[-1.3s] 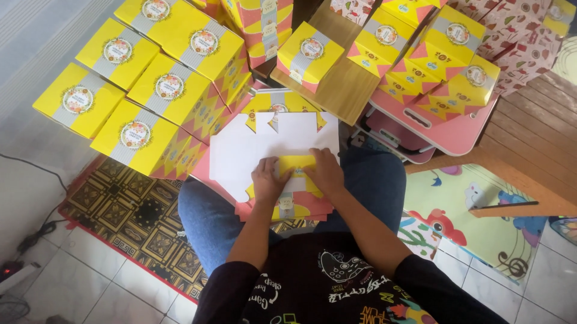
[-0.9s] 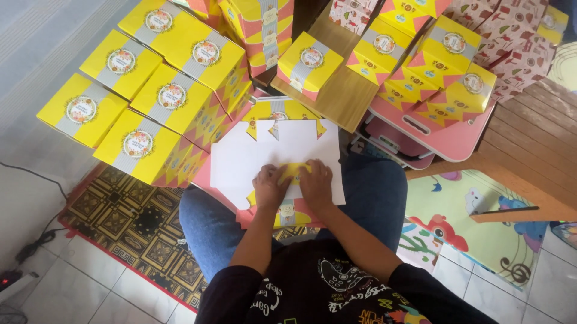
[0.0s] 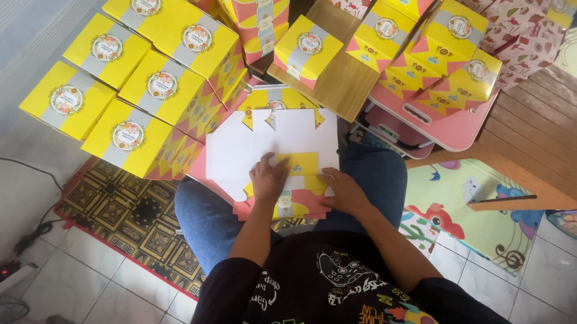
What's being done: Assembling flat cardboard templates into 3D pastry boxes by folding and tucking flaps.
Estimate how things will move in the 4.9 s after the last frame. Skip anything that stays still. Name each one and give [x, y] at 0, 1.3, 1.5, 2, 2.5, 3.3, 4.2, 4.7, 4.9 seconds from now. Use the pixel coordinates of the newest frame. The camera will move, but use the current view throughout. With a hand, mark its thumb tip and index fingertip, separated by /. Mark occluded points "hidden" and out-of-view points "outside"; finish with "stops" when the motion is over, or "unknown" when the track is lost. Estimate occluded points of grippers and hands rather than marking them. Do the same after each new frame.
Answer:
right hand: [321, 202]/[320, 177] [322, 170]/[346, 143] [326, 167]/[335, 158] [324, 154]/[345, 123] [315, 128]/[319, 108] [316, 134]/[324, 116] [320, 133]/[319, 138] [315, 131]/[317, 132] [318, 129]/[316, 124]

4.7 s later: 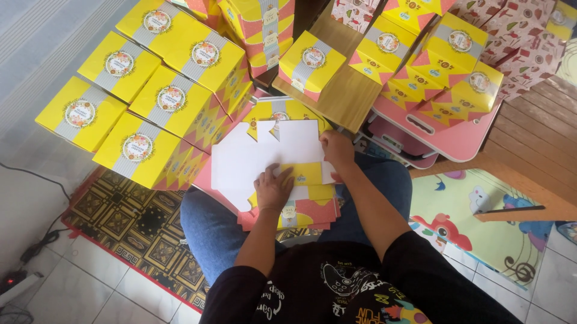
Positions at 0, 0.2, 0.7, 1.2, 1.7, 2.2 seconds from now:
right hand: [319, 142]/[320, 143] [322, 140]/[319, 135] [314, 133]/[313, 117] [317, 134]/[317, 121] [312, 150]/[313, 147] [307, 155]/[306, 150]

